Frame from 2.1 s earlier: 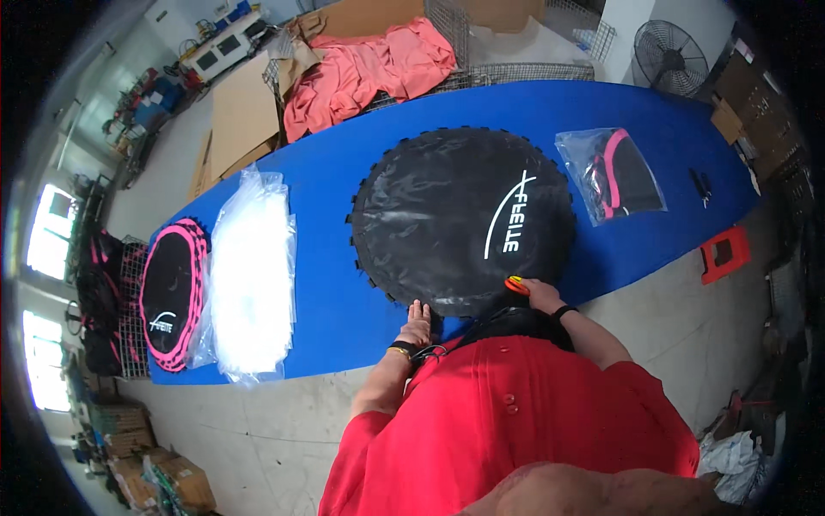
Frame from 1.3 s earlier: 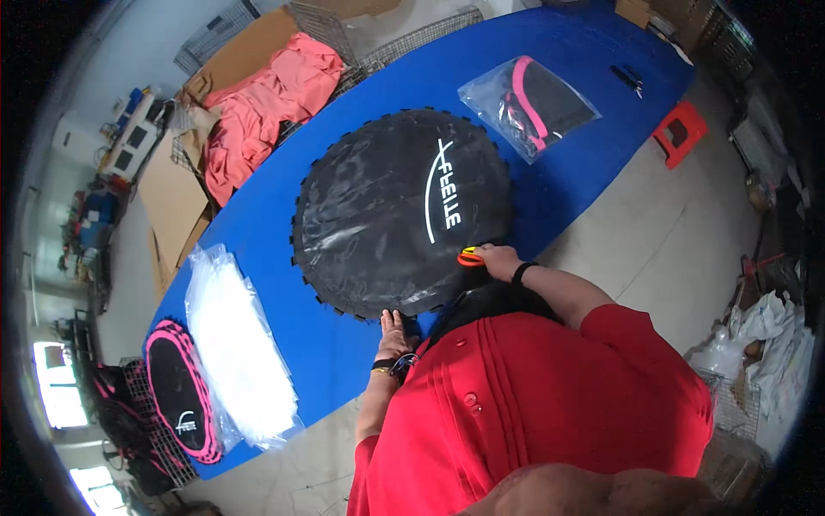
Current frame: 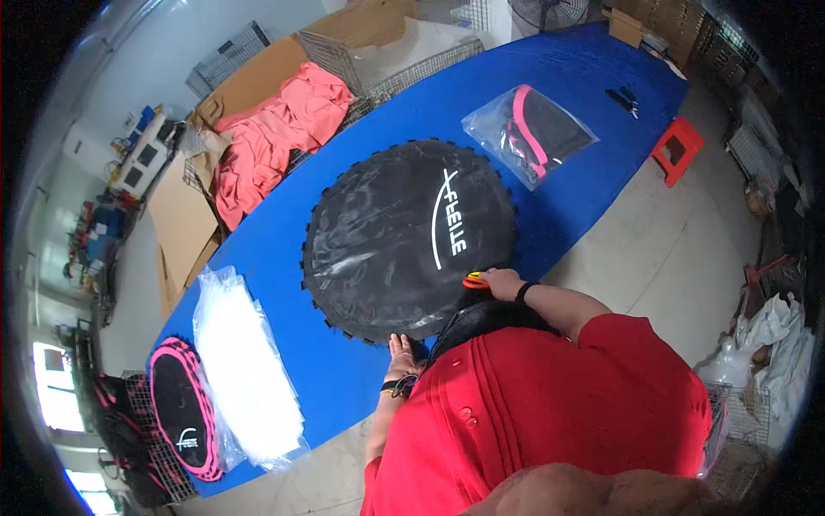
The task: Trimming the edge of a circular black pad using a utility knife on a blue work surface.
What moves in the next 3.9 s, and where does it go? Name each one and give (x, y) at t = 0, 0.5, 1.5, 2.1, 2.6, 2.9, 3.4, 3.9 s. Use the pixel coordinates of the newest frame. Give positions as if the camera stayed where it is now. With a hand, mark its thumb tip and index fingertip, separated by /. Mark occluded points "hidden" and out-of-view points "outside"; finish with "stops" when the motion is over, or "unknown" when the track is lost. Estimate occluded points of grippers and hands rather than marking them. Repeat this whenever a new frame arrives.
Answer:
scissors with orange and yellow handles: (478, 280) (477, 280) (474, 281) (473, 282) (473, 285) (473, 287) (478, 261) (469, 202)
right hand: (490, 286)/(481, 280) (489, 286)/(481, 278) (485, 288)/(478, 282) (484, 289)/(478, 283) (483, 289)/(478, 286) (484, 291)/(479, 288) (491, 263)/(481, 259) (477, 200)/(474, 201)

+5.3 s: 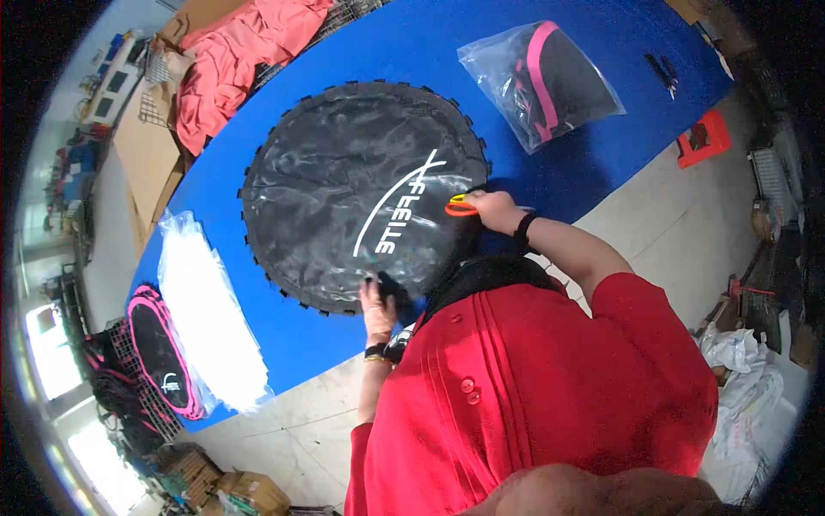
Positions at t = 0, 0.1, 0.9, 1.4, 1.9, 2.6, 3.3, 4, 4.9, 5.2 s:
scissors with orange and yellow handles: (463, 205) (462, 202) (466, 191) (467, 195) (454, 197) (458, 197) (464, 181) (461, 168) (452, 153) (445, 143)
right hand: (475, 210)/(463, 204) (476, 203)/(465, 197) (479, 191)/(470, 183) (477, 195)/(468, 187) (466, 198)/(456, 191) (473, 201)/(463, 193) (476, 185)/(473, 175) (472, 171)/(470, 163) (461, 154)/(461, 150) (453, 141)/(453, 138)

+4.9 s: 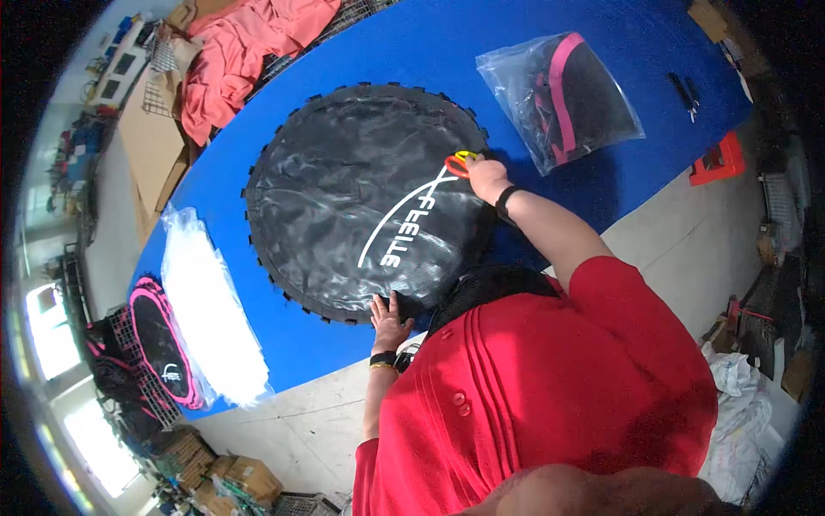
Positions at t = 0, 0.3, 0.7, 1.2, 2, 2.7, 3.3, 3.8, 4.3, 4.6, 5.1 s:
scissors with orange and yellow handles: (463, 165) (456, 154) (478, 201) (451, 191) (444, 195) (472, 231) (465, 230) (464, 216) (461, 189) (463, 192) (456, 253)
left hand: (412, 323)/(391, 290) (413, 323)/(392, 290) (413, 320)/(391, 287) (413, 319)/(393, 288) (412, 321)/(393, 288) (392, 317)/(382, 298) (373, 325)/(362, 322) (380, 315)/(384, 324) (379, 312)/(386, 315) (387, 307)/(388, 309) (331, 321)/(328, 321)
right hand: (471, 167)/(472, 162) (464, 154)/(464, 150) (491, 201)/(480, 190) (464, 191)/(455, 184) (457, 196)/(449, 187) (485, 237)/(475, 227) (481, 239)/(475, 227) (478, 221)/(475, 216) (473, 194)/(470, 187) (477, 198)/(474, 188) (473, 262)/(466, 251)

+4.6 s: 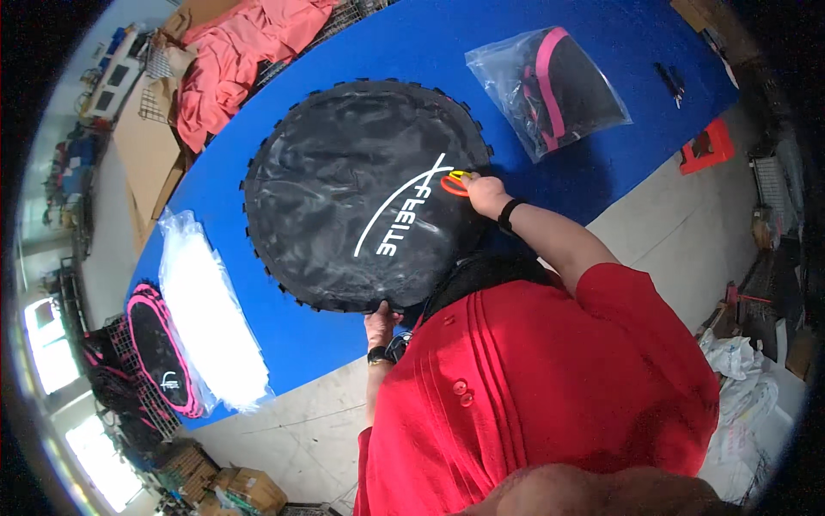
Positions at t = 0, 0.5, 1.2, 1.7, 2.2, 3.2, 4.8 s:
scissors with orange and yellow handles: (458, 183) (453, 242) (461, 184) (457, 173) (460, 206) (455, 177) (455, 181)
left hand: (386, 302)/(388, 304) (331, 318)/(327, 319) (407, 319)/(390, 294) (409, 320)/(390, 290) (401, 322)/(392, 291) (410, 322)/(388, 291) (406, 313)/(385, 286)
right hand: (472, 188)/(468, 179) (471, 251)/(463, 241) (477, 192)/(470, 184) (471, 180)/(466, 172) (469, 216)/(468, 209) (469, 187)/(468, 183) (467, 203)/(464, 172)

